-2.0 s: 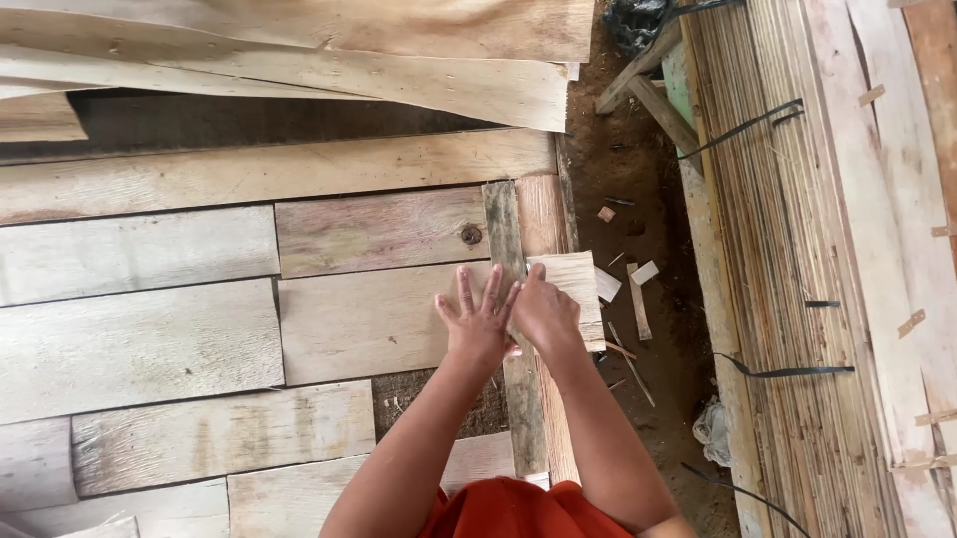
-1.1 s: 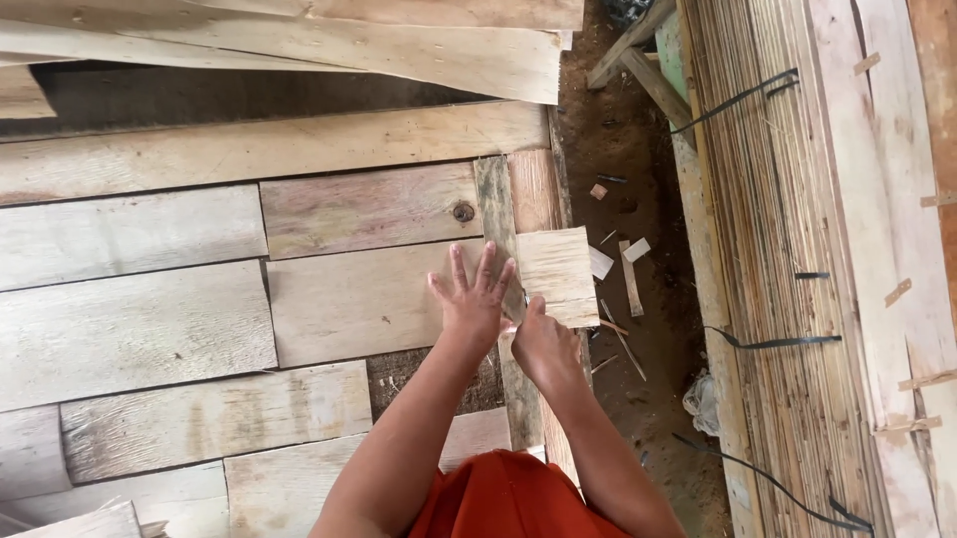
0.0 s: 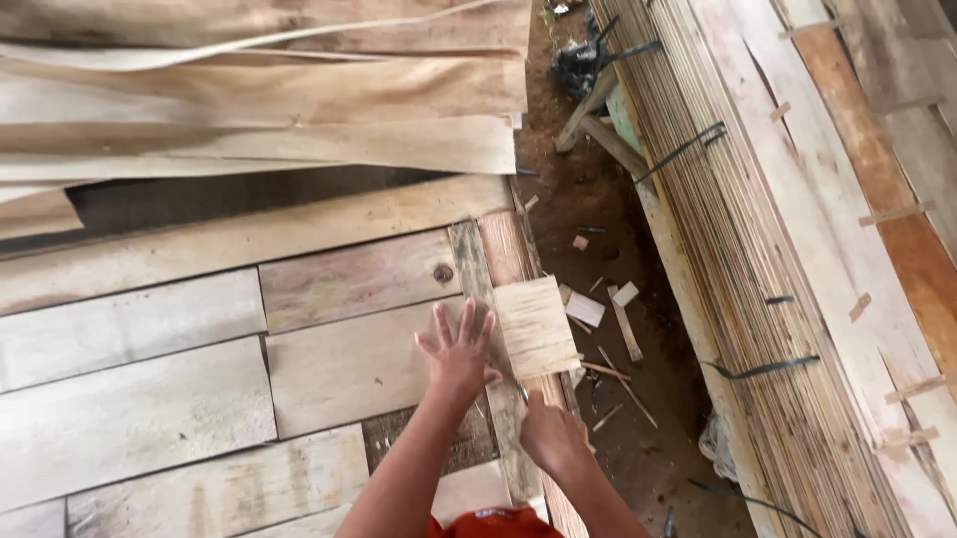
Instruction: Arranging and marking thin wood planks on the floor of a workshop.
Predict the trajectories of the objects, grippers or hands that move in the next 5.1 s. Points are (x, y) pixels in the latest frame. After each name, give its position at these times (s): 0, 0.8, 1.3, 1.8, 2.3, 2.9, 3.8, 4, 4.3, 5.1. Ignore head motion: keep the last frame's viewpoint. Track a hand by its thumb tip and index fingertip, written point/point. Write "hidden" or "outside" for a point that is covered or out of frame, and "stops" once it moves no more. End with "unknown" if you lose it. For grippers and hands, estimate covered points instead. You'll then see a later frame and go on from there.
red utility knife: (526, 400) (503, 302) (501, 301) (501, 313) (511, 352) (522, 395) (502, 301) stops
right hand: (535, 420)/(531, 407) (494, 313)/(502, 317) (491, 313)/(498, 315) (488, 322)/(499, 335) (507, 371)/(513, 370) (526, 408)/(527, 409) (491, 314)/(500, 315) (492, 311)/(500, 313) (484, 317)/(498, 320) (528, 405)/(527, 418)

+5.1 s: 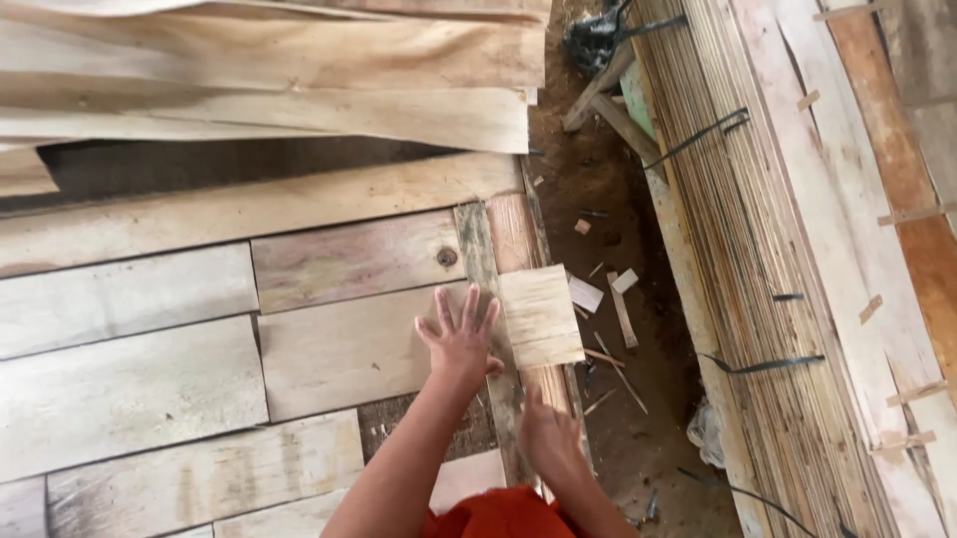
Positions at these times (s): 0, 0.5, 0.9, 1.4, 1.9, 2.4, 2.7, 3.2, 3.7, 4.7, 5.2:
red utility knife: (510, 294) (513, 295) (508, 289) (503, 307) (524, 383) (534, 354) (563, 313) (570, 315) (481, 350) (595, 375) (505, 381)
small pale veneer offcut: (540, 317) (540, 317) (540, 317) (540, 317) (540, 317) (540, 317) (533, 316) (535, 320) (492, 309) (545, 360) (568, 349)
left hand: (505, 369)/(495, 300) (496, 368)/(495, 308) (495, 364)/(495, 305) (494, 365)/(494, 306) (505, 371)/(496, 303) (495, 369)/(491, 308) (496, 369)/(492, 307) (493, 369)/(489, 309) (488, 355)/(481, 300) (473, 361)/(487, 310) (454, 390)/(453, 344)
right hand: (529, 399)/(527, 412) (508, 308)/(517, 305) (497, 303)/(506, 307) (501, 323)/(507, 324) (535, 410)/(530, 393) (533, 364)/(535, 352) (562, 327)/(575, 301) (560, 319)/(571, 307) (477, 345)/(486, 334) (573, 368)/(578, 362) (483, 397)/(514, 376)

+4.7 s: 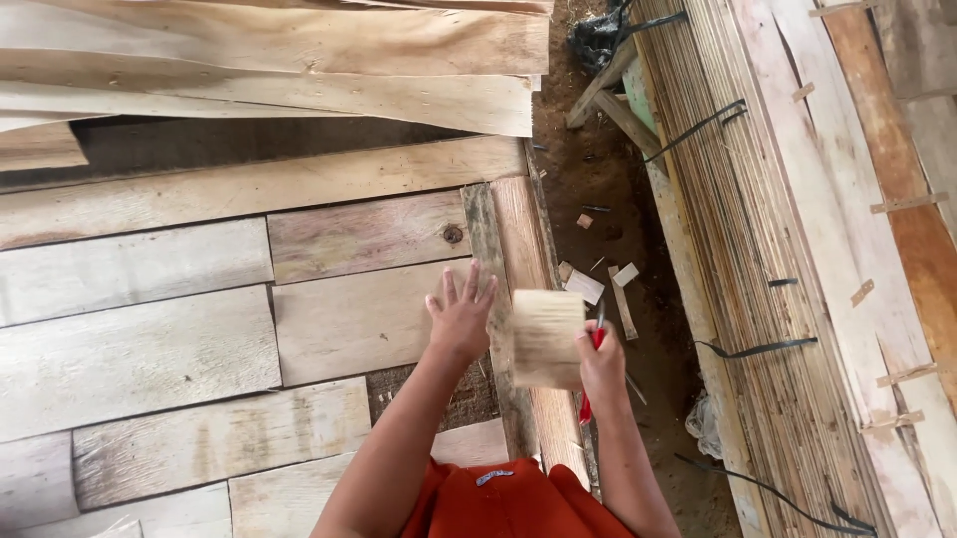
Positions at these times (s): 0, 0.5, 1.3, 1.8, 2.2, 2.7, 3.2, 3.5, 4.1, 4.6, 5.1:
red utility knife: (595, 344) (509, 351) (528, 297) (515, 278) (525, 319) (538, 387) (527, 367) (521, 355) (509, 333) stops
long wooden straightedge: (499, 321) (503, 320) (468, 327) (468, 322) (468, 323) (469, 324) (466, 325) (473, 295) (532, 292) stops
small pale veneer offcut: (547, 339) (582, 327) (605, 318) stops
left hand: (478, 331)/(492, 283) (460, 357)/(460, 314) (502, 348)/(493, 292) (501, 342)/(494, 289) (502, 344)/(494, 290) (505, 345)/(493, 291) (494, 331)/(492, 294) (464, 342)/(453, 297) (468, 353)/(456, 307) stops
right hand: (574, 337)/(578, 332) (488, 366)/(517, 347) (512, 299)/(525, 300) (509, 286)/(518, 287) (506, 294)/(514, 299) (517, 362)/(521, 368) (480, 390)/(503, 370) (490, 384)/(514, 359) (502, 346)/(505, 331) stops

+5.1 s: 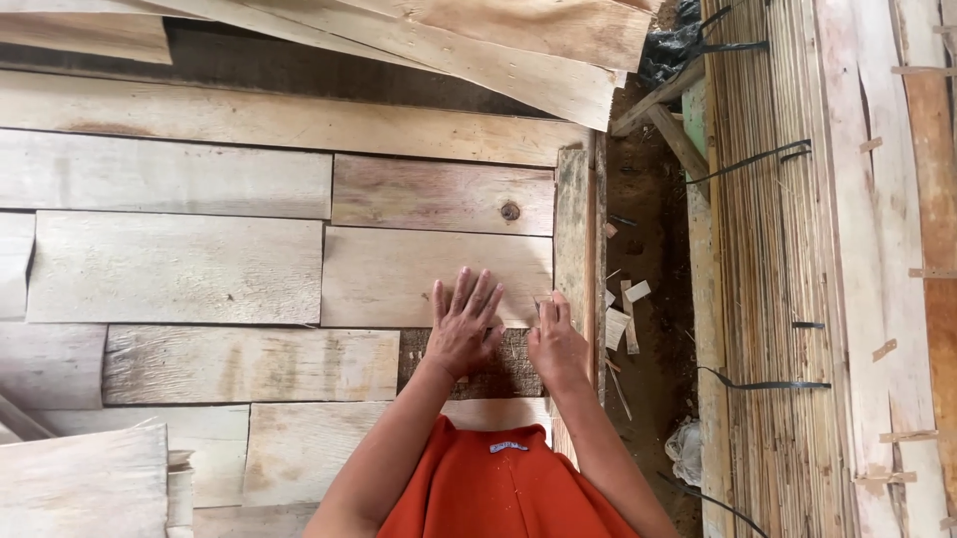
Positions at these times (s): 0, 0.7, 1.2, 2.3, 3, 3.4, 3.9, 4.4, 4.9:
red utility knife: (541, 317) (449, 374) (375, 419) (126, 454) (85, 533) (49, 531) (94, 473) (20, 529) (97, 486)
wide pale veneer sheet: (78, 486) (78, 486) (78, 486) outside outside (1, 389) outside outside outside
left hand: (500, 330)/(502, 286) (451, 394)/(445, 357) (358, 451)/(352, 429) outside outside outside outside outside outside
right hand: (538, 332)/(543, 311) (498, 366)/(501, 355) (371, 427)/(369, 414) (75, 441)/(97, 418) outside/(45, 512) outside/(14, 527) (65, 503)/(89, 459) outside/(11, 533) (73, 515)/(92, 490)

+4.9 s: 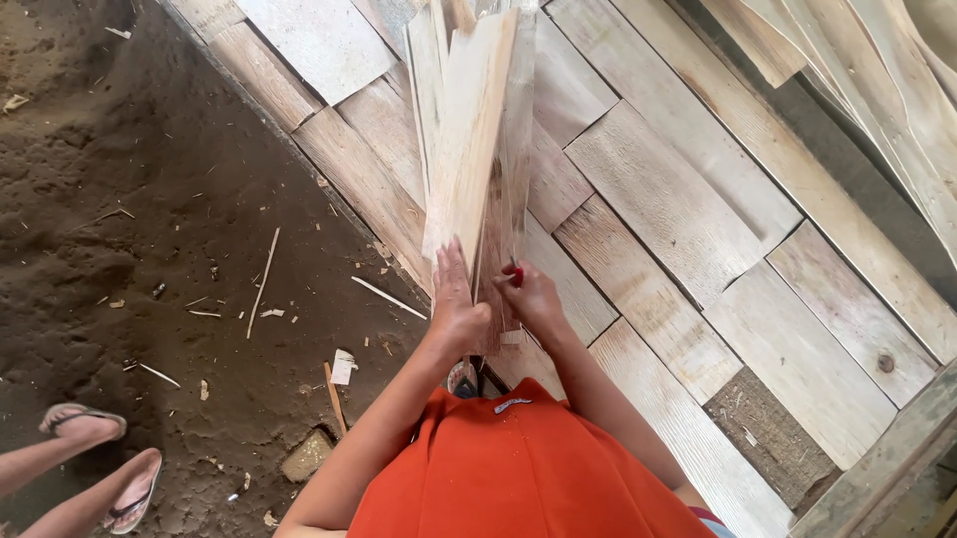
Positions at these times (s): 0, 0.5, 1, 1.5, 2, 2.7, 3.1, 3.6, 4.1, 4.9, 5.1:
red utility knife: (516, 278) (520, 286) (510, 277) (513, 281) (510, 279) (623, 306) (671, 354) (789, 485) (831, 496) (867, 502) (902, 516)
long wooden straightedge: (878, 456) (878, 456) (878, 456) (878, 456) (878, 456) (878, 456) (878, 456) (878, 456) (878, 456) (902, 434) (924, 427)
wide pale veneer sheet: (468, 142) (466, 140) (466, 142) (475, 147) (486, 148) (500, 172) (516, 194) stops
narrow whitish veneer sheet: (428, 112) (428, 109) (426, 111) (431, 109) (438, 114) (468, 308) stops
pinkish-brown veneer strip: (508, 209) (506, 202) (506, 199) (512, 199) (516, 201) (602, 250) (715, 289) (789, 421) (806, 494) (793, 516) (813, 525)
left hand: (477, 311)/(450, 235) (479, 311)/(452, 235) (477, 315)/(451, 241) (480, 315)/(457, 243) (486, 308)/(467, 239) (525, 308)/(496, 250) (616, 314)/(566, 272) (691, 369)/(690, 339) (723, 416)/(733, 389) (778, 435)/(779, 424) (791, 440)/(793, 427)
right hand: (494, 282)/(503, 276) (495, 273)/(508, 263) (484, 262)/(498, 247) (491, 263)/(496, 265) (483, 278)/(495, 276) (613, 275)/(623, 277) (683, 322)/(696, 326) (784, 468)/(798, 461) (810, 484)/(827, 474) (849, 501)/(870, 510) (894, 518)/(890, 511)

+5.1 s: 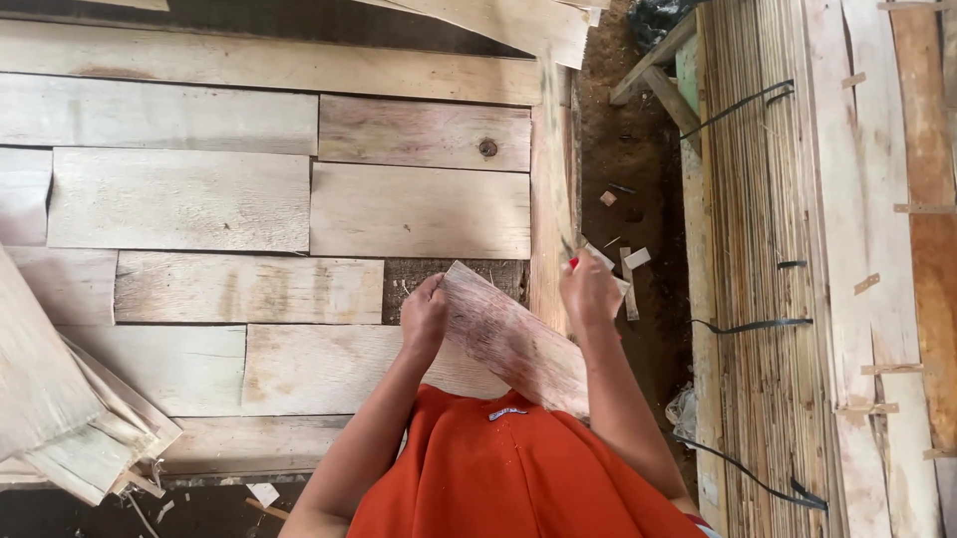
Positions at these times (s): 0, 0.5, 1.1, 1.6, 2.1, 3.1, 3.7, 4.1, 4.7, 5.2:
red utility knife: (574, 263) (509, 297) (493, 308) (484, 306) (498, 303) (509, 310) (535, 255) (532, 234) (545, 249) (530, 372)
long wooden straightedge: (555, 172) (423, 172) (423, 172) (423, 172) (423, 172) (423, 172) (423, 172) (407, 165) (442, 127) (509, 250)
pinkish-brown veneer strip: (513, 338) (501, 306) (486, 300) (480, 299) stops
left hand: (441, 295)/(451, 275) (405, 300)/(404, 274) (364, 308)/(369, 281) (382, 321)/(385, 292) (394, 318)/(386, 290) (403, 317)/(390, 289) (487, 300)/(476, 260) (494, 289)/(487, 251) (489, 283)/(485, 250) (509, 299)/(509, 264)
right hand: (566, 273)/(570, 264) (466, 330)/(462, 265) (461, 343)/(439, 283) (455, 343)/(430, 284) (476, 319)/(458, 273) (486, 329)/(472, 274) (527, 262)/(534, 248) (513, 230)/(523, 203) (529, 248)/(535, 251) (517, 353)/(515, 357)

